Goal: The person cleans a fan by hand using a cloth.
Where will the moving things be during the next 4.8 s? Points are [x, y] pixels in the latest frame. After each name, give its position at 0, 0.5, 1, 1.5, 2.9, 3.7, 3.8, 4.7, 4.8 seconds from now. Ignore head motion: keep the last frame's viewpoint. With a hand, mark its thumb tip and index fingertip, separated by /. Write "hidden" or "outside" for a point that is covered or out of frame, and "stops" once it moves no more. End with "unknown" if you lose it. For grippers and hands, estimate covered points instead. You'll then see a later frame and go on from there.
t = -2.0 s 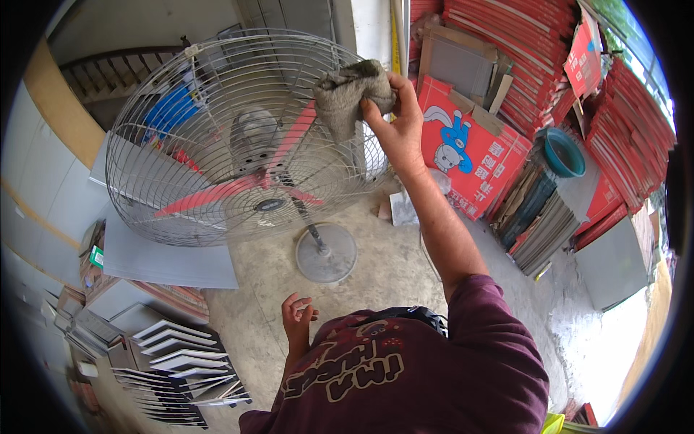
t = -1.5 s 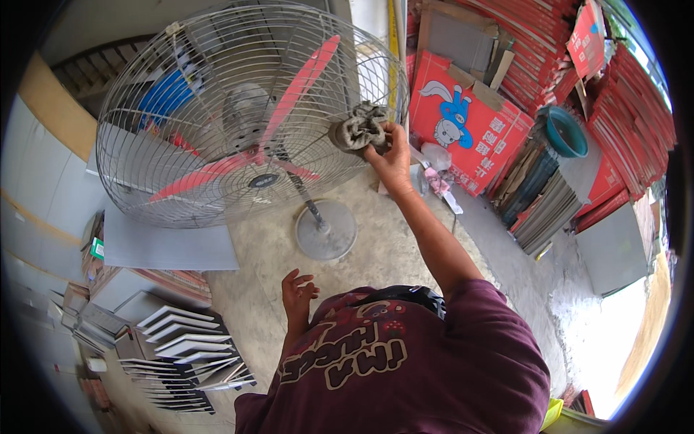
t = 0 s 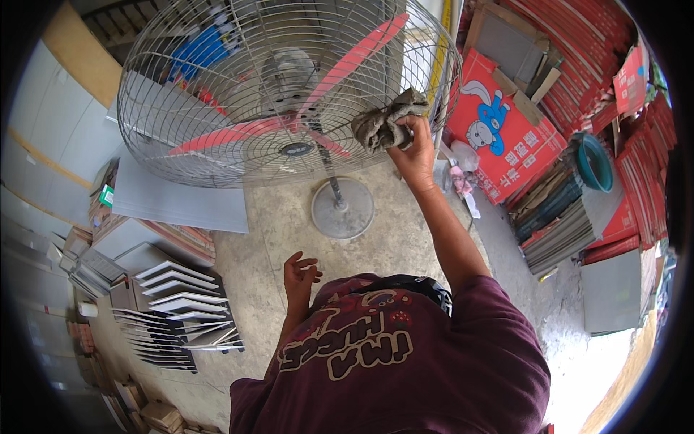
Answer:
gray-brown cleaning cloth: [385, 123] [337, 97] [395, 127] [340, 101] [353, 147] [288, 166] [292, 161] [316, 211] [310, 225]
left hand: [314, 267]/[301, 254] [313, 266]/[301, 253] [316, 267]/[304, 253] [314, 267]/[301, 254] [311, 274]/[299, 261] [307, 276]/[295, 263] [305, 276]/[293, 265] [311, 261]/[296, 239] [317, 262]/[301, 241]
right hand: [392, 141]/[402, 121] [357, 118]/[357, 90] [401, 143]/[410, 124] [361, 126]/[356, 100] [371, 155]/[368, 138] [310, 175]/[300, 158] [309, 166]/[300, 149] [334, 209]/[333, 188] [326, 222]/[324, 200]

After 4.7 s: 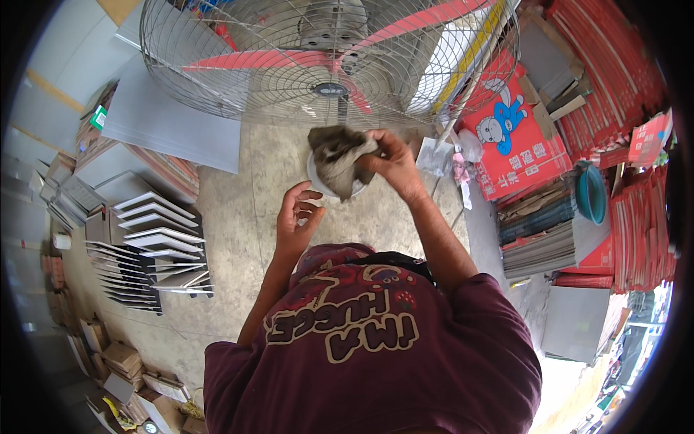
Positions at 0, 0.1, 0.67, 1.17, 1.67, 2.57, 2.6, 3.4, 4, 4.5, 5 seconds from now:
gray-brown cleaning cloth: [340, 157] [331, 171] [330, 180] [321, 180] [328, 188] [359, 214] [359, 214] [356, 202] [336, 217] [309, 215] [262, 211]
left hand: [322, 211]/[310, 184] [329, 213]/[315, 187] [304, 199]/[303, 198] [291, 188]/[295, 191] [297, 196]/[295, 200] [349, 216]/[336, 195] [349, 215]/[336, 195] [320, 210]/[318, 206] [312, 243]/[307, 238] [285, 238]/[282, 233] [240, 234]/[240, 230]
right hand: [360, 160]/[364, 138] [350, 171]/[351, 148] [347, 172]/[352, 154] [348, 194]/[345, 170] [361, 179]/[361, 164] [356, 196]/[356, 191] [356, 197]/[356, 192] [383, 183]/[385, 180] [349, 193]/[352, 190] [324, 187]/[327, 185] [281, 188]/[284, 183]

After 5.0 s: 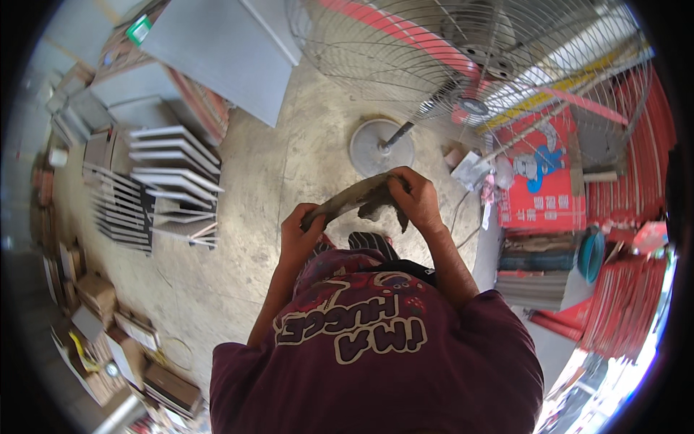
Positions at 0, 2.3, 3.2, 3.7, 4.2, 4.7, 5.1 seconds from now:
gray-brown cleaning cloth: [359, 199] [349, 208] [377, 247] [366, 240] [362, 231] [351, 219] [344, 209]
left hand: [321, 216]/[320, 210] [358, 212]/[357, 206] [386, 246]/[387, 239] [374, 235]/[373, 227] [367, 225]/[365, 219] [359, 216]/[359, 209] [353, 207]/[353, 201]
right hand: [392, 182]/[393, 177] [561, 419]/[591, 392] [544, 425]/[586, 386] [534, 367]/[577, 301] [526, 331]/[569, 243] [618, 353]/[656, 223] unknown

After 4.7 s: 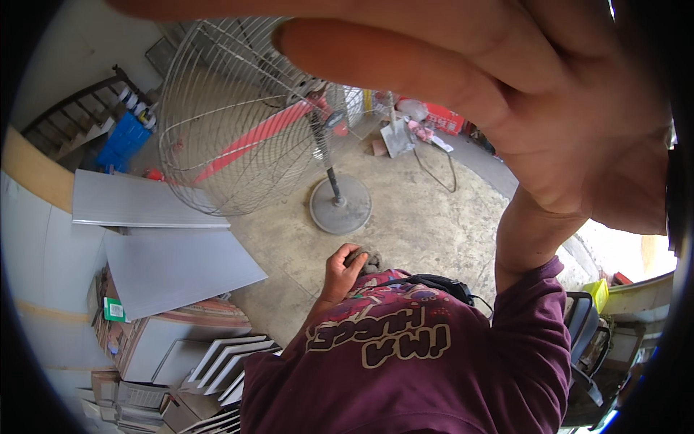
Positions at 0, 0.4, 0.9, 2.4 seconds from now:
gray-brown cleaning cloth: [364, 261] [354, 262] [346, 262] [287, 274]
left hand: [365, 254]/[361, 252] [357, 255]/[352, 252] [347, 255]/[342, 253] [284, 262]/[286, 261]
right hand: [448, 135]/[408, 59] [456, 98]/[397, 22] [537, 55]/outside [294, 268]/[285, 259]

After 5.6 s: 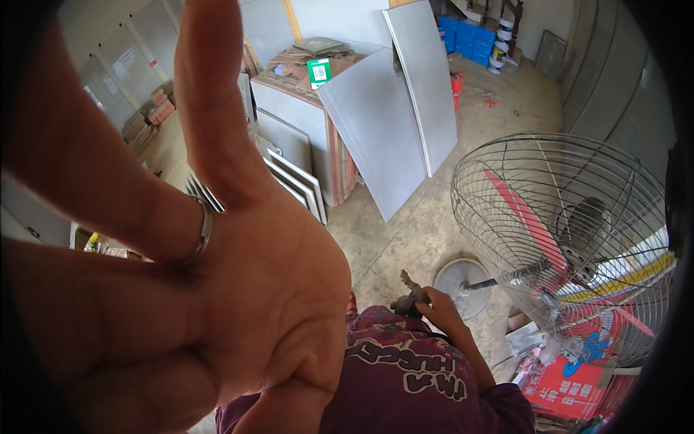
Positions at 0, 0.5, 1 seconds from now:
gray-brown cleaning cloth: [409, 298] [391, 282] [374, 263]
right hand: [418, 304]/[421, 298] [401, 289]/[406, 283] [385, 265]/[392, 263]

